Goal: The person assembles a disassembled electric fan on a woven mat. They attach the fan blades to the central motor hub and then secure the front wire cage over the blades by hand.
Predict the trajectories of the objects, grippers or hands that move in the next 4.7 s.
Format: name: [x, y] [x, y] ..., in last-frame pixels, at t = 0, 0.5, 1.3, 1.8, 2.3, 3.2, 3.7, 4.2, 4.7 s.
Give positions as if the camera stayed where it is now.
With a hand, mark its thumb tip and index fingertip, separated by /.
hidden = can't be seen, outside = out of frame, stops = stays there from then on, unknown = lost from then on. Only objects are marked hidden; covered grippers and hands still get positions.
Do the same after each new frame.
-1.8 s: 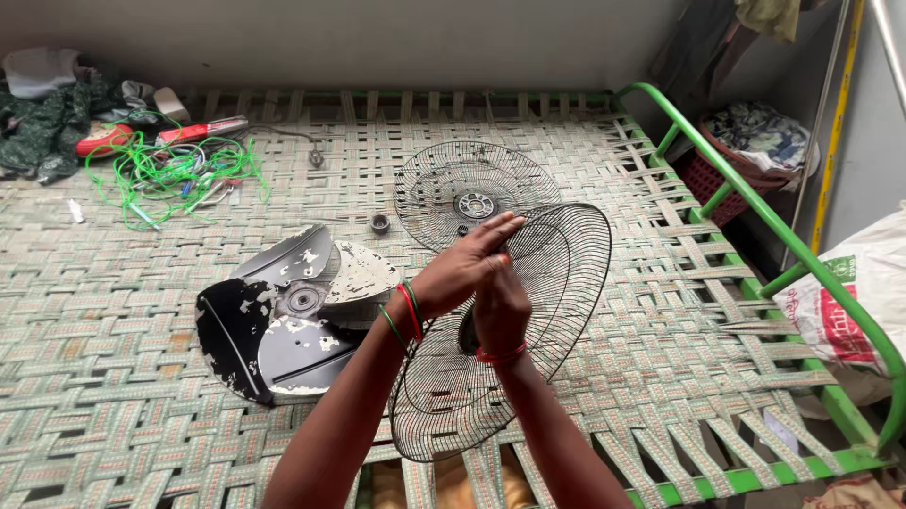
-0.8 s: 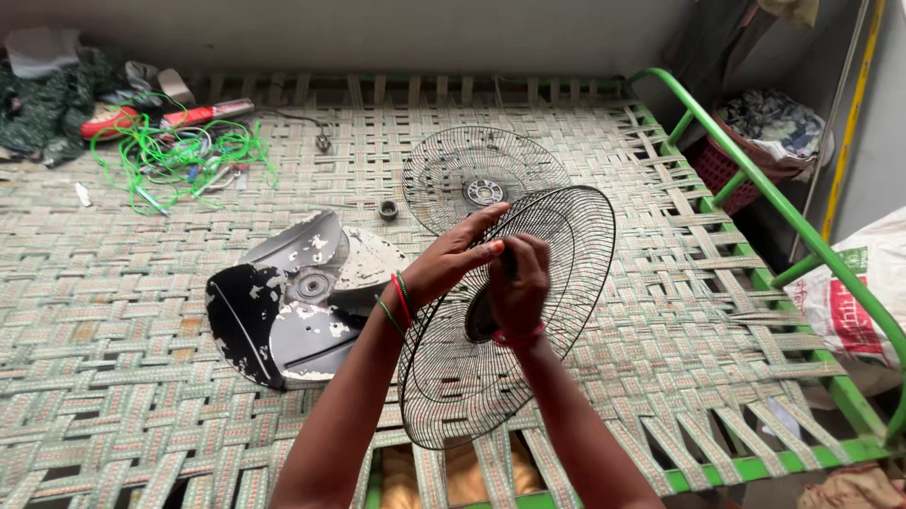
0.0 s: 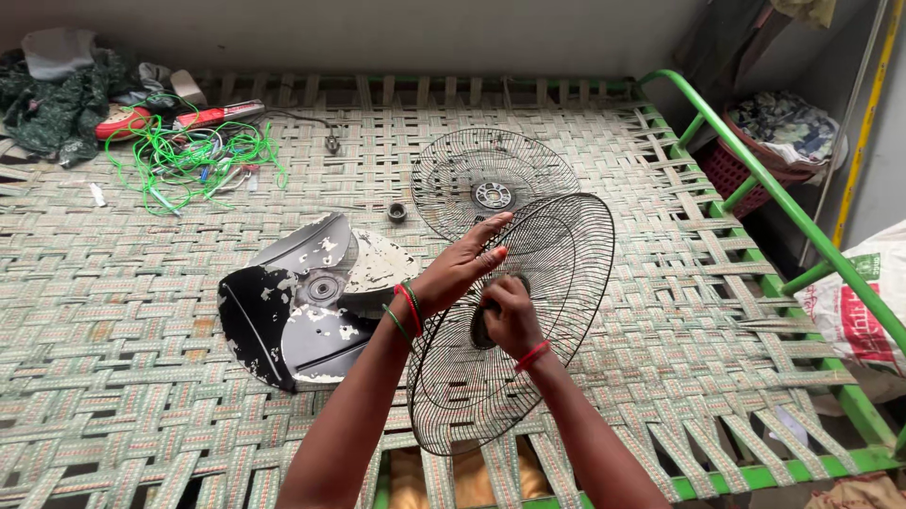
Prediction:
black wire fan grille with solid center cap: [504, 321] [501, 312] [492, 306] [489, 313] [484, 314] [494, 314] stops
small dark cleaning rag: [491, 291] [485, 290] [461, 281] [453, 293] [437, 314] [451, 306] [474, 275] [475, 266] [482, 262]
left hand: [505, 251]/[512, 214] [494, 241]/[504, 208] [470, 251]/[472, 217] [462, 258]/[465, 227] [455, 255]/[455, 227] [478, 252]/[472, 221] [490, 256]/[484, 221] [484, 254]/[481, 220] [476, 255]/[475, 221]
right hand: [489, 305]/[487, 296] [485, 300]/[480, 290] [445, 287]/[456, 266] [435, 304]/[446, 287] [426, 318]/[432, 297] [447, 303]/[454, 288] [467, 273]/[474, 264] [466, 268]/[474, 260] [471, 264]/[484, 262]

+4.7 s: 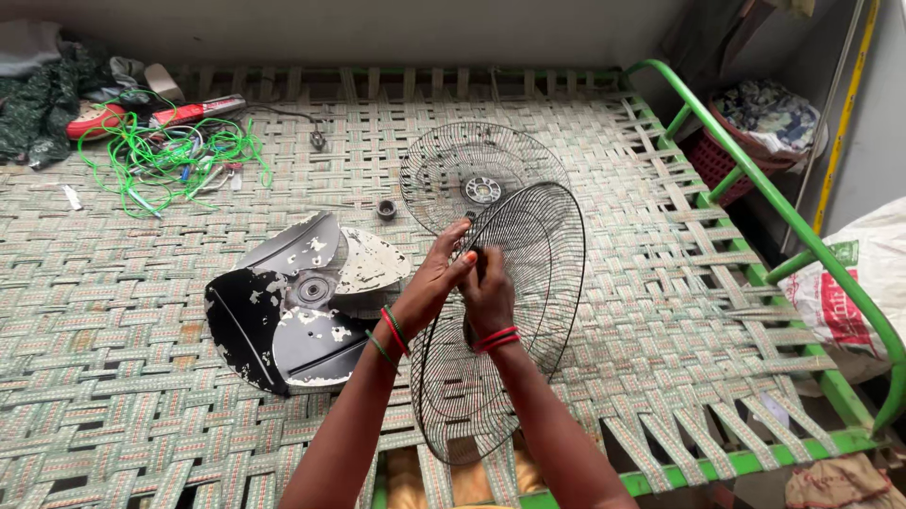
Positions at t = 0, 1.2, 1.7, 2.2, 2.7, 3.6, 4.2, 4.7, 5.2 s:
black wire fan grille with solid center cap: [495, 315] [491, 317] [490, 321] [498, 321] [517, 315] [482, 299] [440, 308] [434, 304] [431, 301]
small dark cleaning rag: [477, 260] [484, 238] [486, 236] [487, 245] [489, 250] [453, 262] [429, 271] [425, 269] [422, 267]
left hand: [472, 255]/[470, 220] [459, 259]/[459, 226] [467, 264]/[468, 224] [474, 272]/[468, 229] [506, 271]/[488, 225] [513, 252]/[523, 194] [449, 233]/[453, 193] [443, 228]/[448, 191] [429, 221]/[440, 188]
right hand: [467, 262]/[479, 259] [491, 230]/[492, 228] [493, 227]/[496, 225] [486, 249]/[489, 239] [483, 264]/[485, 249] [485, 238]/[494, 228] [417, 270]/[422, 246] [428, 245]/[430, 232] [412, 260]/[414, 247]

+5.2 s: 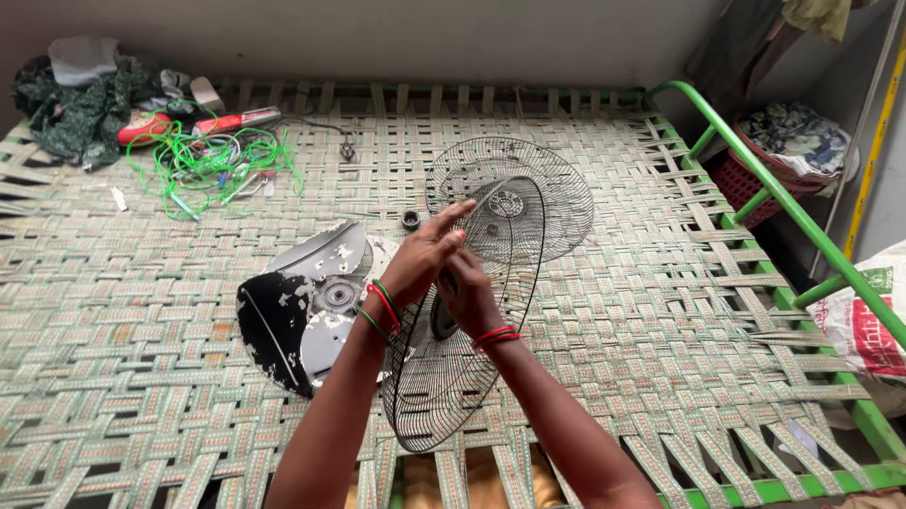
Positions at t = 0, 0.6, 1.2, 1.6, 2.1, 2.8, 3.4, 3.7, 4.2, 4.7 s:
black wire fan grille with solid center cap: [459, 310] [459, 312] [461, 312] [455, 307] [459, 302] [461, 300] [465, 298] stops
small dark cleaning rag: [449, 277] [453, 280] [461, 271] [449, 265] [454, 276] [441, 256] [441, 275] [444, 269] [432, 274] [434, 278]
left hand: [459, 233]/[470, 202] [462, 231]/[462, 202] [463, 237]/[462, 198] [448, 237]/[441, 205] [454, 260]/[440, 211] [453, 266]/[441, 230] [460, 282]/[438, 229] [462, 280]/[444, 234] [437, 274]/[427, 231] [446, 288]/[434, 237]
right hand: [439, 270]/[441, 257] [449, 282]/[448, 270] [454, 272]/[455, 259] [448, 281]/[445, 268] [453, 281]/[453, 264] [435, 280]/[445, 269] [430, 297]/[433, 285] [441, 293]/[451, 282] [425, 296]/[438, 280] [423, 303]/[435, 286]

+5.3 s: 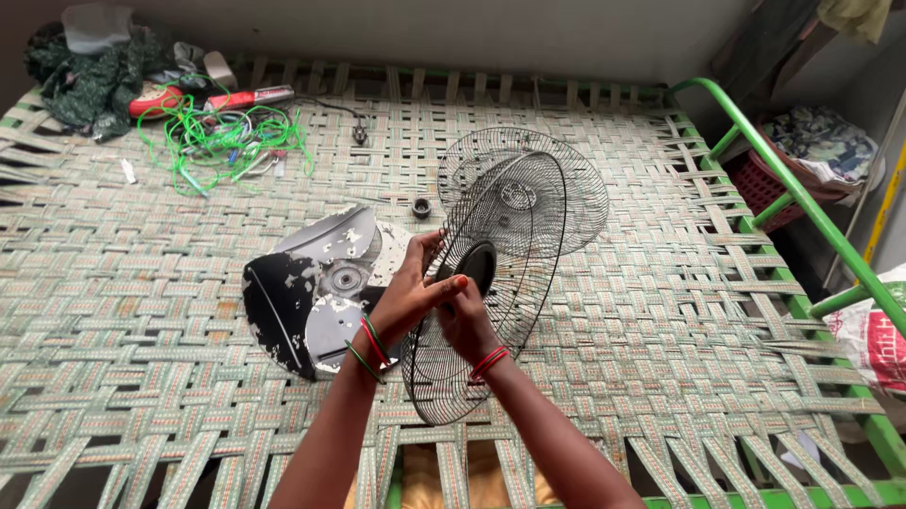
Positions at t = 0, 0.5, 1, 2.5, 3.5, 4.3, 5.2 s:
black wire fan grille with solid center cap: [481, 281] [478, 280] [476, 294] [467, 304] [469, 305] [481, 304] [485, 305]
left hand: [461, 280]/[441, 232] [455, 303]/[430, 227] [475, 245]/[460, 195] [452, 258]/[442, 209] [455, 275]/[437, 222] [457, 276]/[446, 221] [472, 323]/[452, 234]

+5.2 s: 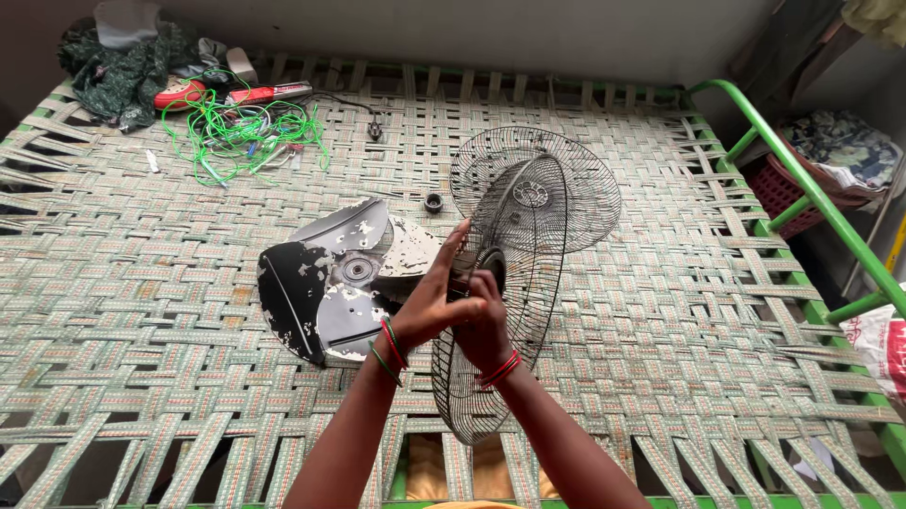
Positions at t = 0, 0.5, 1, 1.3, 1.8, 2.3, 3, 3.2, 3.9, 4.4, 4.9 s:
black wire fan grille with solid center cap: [494, 290] [501, 304] [493, 310] [486, 313] [491, 313] [490, 313] [499, 320] [497, 310] [484, 308] [490, 305] [495, 303]
small dark cleaning rag: [463, 280] [470, 272] [453, 256] [465, 274] [466, 280] [466, 283] [459, 304] [449, 278] [446, 287] [455, 258] [444, 279]
left hand: [481, 306]/[463, 221] [473, 268]/[485, 201] [469, 286]/[453, 215] [447, 280]/[449, 213] [451, 278]/[454, 214] [453, 276]/[454, 216] [447, 304]/[442, 226] [452, 284]/[466, 210] [461, 259]/[451, 217] [465, 285]/[456, 229] [445, 305]/[441, 231]
right hand: [452, 301]/[458, 284] [457, 280]/[470, 261] [449, 283]/[452, 265] [469, 292]/[468, 275] [464, 299]/[464, 287] [464, 304]/[463, 289] [452, 319]/[454, 302] [441, 298]/[443, 277] [440, 293]/[439, 271] [452, 290]/[459, 267] [441, 294]/[443, 271]

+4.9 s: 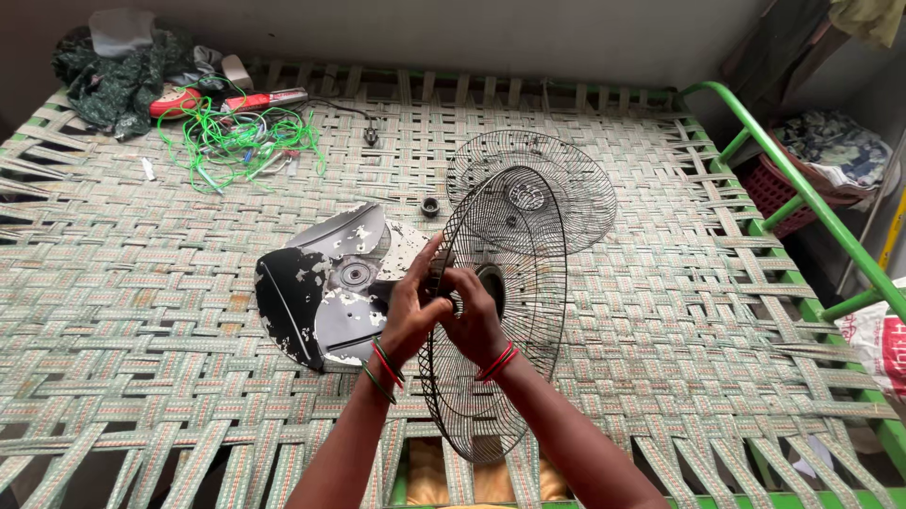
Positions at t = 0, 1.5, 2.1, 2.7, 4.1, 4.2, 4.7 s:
black wire fan grille with solid center cap: [493, 307] [501, 327] [498, 332] [497, 333] [513, 340] stops
small dark cleaning rag: [442, 283] [461, 277] [465, 285] [475, 296] [472, 272] [479, 260] [479, 282]
left hand: [443, 309]/[439, 236] [451, 304]/[462, 238] [447, 309]/[458, 239] [443, 310]/[447, 241] [463, 284]/[484, 226] [476, 276]/[510, 219] [470, 298]/[491, 229]
right hand: [439, 298]/[441, 275] [453, 285]/[457, 268] [457, 311]/[456, 293] [469, 312]/[469, 297] [461, 301]/[466, 279] [472, 287]/[476, 265] [465, 295]/[472, 272]

